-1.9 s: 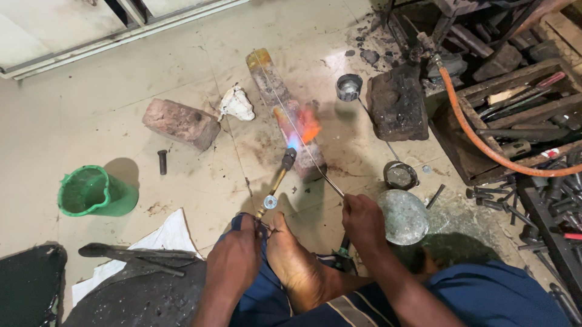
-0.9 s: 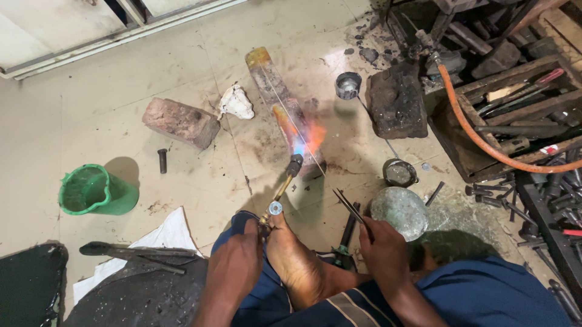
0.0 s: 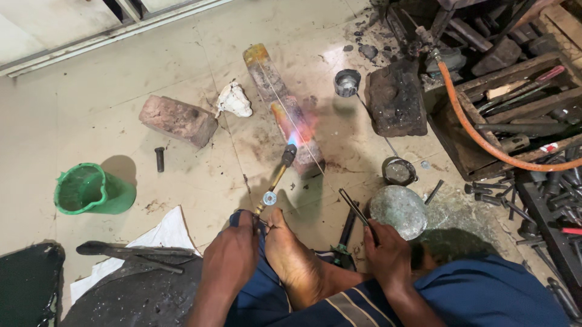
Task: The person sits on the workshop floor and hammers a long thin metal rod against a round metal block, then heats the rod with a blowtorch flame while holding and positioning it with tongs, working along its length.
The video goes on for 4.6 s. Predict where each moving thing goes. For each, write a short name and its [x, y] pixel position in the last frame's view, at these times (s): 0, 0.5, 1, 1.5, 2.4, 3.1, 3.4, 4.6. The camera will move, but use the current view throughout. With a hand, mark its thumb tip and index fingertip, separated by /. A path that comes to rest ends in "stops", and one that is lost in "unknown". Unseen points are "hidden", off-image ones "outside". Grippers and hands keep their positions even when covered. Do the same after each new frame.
brass blowtorch: [273, 187] [277, 171] [289, 186] [291, 204] [287, 204] [280, 181] [274, 173] [263, 147]
left hand: [255, 231]/[248, 227] [262, 214]/[256, 207] [271, 226]/[263, 222] [269, 254]/[265, 231] [267, 254]/[261, 229] [261, 224]/[253, 219] [260, 214]/[248, 212] [250, 186]/[239, 186]

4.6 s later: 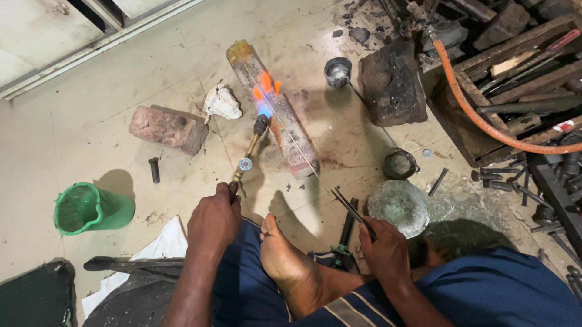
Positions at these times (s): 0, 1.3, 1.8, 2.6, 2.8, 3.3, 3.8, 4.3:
brass blowtorch: [248, 153] [261, 176] [262, 181] [270, 205] [272, 211] [278, 221] [277, 223] [258, 189]
metal tongs: [350, 208] [351, 209] [350, 210] [350, 209] [349, 208] [346, 203] [341, 196] [345, 203]
left hand: [238, 195]/[227, 196] [246, 219]/[236, 217] [244, 225]/[234, 220] [248, 252]/[239, 233] [249, 263]/[242, 234] [250, 273]/[245, 247] [251, 277]/[244, 247] [241, 232]/[233, 230]
right hand: [363, 225]/[366, 216] [363, 226]/[366, 217] [362, 226]/[365, 218] [361, 226]/[364, 217] [362, 226]/[364, 217] [359, 218]/[361, 212] [352, 209]/[354, 204] [358, 219]/[361, 215]

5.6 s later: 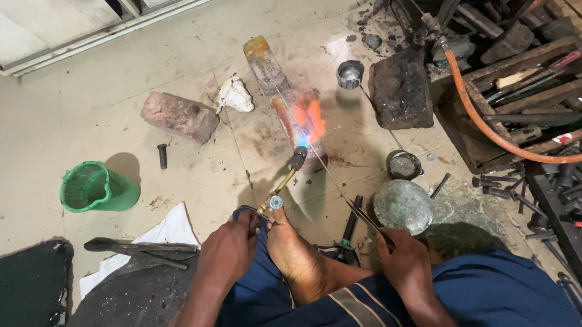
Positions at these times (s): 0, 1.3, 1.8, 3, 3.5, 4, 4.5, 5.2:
brass blowtorch: [278, 190] [277, 191] [274, 189] [274, 183] [269, 179] [267, 166] [263, 154] [270, 166]
metal tongs: [367, 220] [383, 206] stops
left hand: [255, 236]/[248, 222] [254, 237]/[247, 225] [252, 233]/[246, 217] [253, 231]/[246, 219] [248, 223]/[240, 217] [249, 211]/[240, 203] [248, 196]/[239, 191] [251, 207]/[242, 201]
right hand: [380, 237]/[384, 228] [394, 225]/[400, 217] stops

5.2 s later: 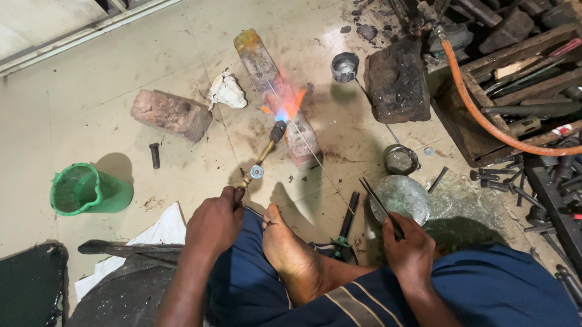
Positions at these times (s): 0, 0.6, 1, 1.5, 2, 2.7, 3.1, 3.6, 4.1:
brass blowtorch: [260, 162] [262, 172] [259, 182] [257, 179] [256, 164] [260, 167] [263, 179] [264, 180] [258, 175]
metal tongs: [376, 200] [370, 204] [361, 211] [361, 212] [396, 223] [414, 220] [421, 209] stops
long thin metal rod: [309, 148] [309, 148] [306, 148] [306, 147] [318, 147] [323, 150] stops
left hand: [241, 205]/[231, 199] [241, 218]/[233, 206] [235, 232]/[230, 214] [235, 228]/[227, 214] [237, 210]/[229, 200] [239, 215]/[232, 199] [241, 227]/[234, 212] [241, 227]/[234, 214] [237, 224]/[230, 209]
right hand: [388, 219]/[393, 212] [383, 222]/[388, 213] [376, 231]/[379, 222] [379, 233]/[380, 223] [418, 247]/[417, 236] [432, 243]/[436, 233] [440, 235]/[447, 227] stops

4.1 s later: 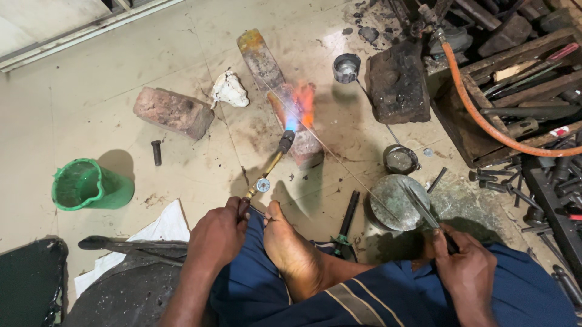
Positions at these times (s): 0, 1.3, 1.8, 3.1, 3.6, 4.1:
brass blowtorch: [266, 174] [258, 160] [264, 160] [257, 149] [255, 144] [255, 144]
left hand: [245, 221]/[238, 206] [242, 207]/[233, 200] [249, 205]/[239, 199] [247, 190]/[236, 193] [246, 185]/[234, 189] [246, 185]/[235, 188]

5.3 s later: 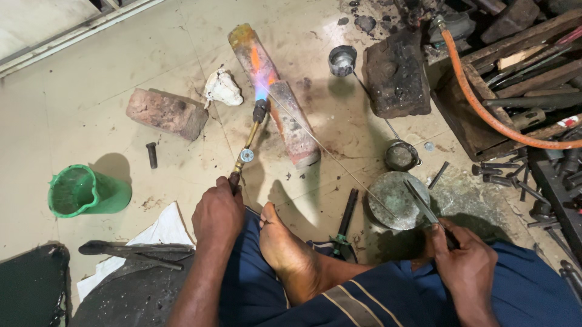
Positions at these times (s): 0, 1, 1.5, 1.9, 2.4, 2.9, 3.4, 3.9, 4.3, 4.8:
brass blowtorch: [248, 144] [244, 143] [243, 142] [245, 144] [253, 157] [257, 167] [261, 175] [262, 178] [258, 173] [239, 138]
left hand: [238, 189]/[226, 192] [234, 185]/[223, 191] [234, 186]/[222, 190] [235, 190]/[224, 192] [241, 202]/[231, 205] [243, 213]/[231, 212] [245, 219]/[235, 215] [246, 225]/[235, 220] [241, 211]/[231, 218] [230, 181]/[219, 188]

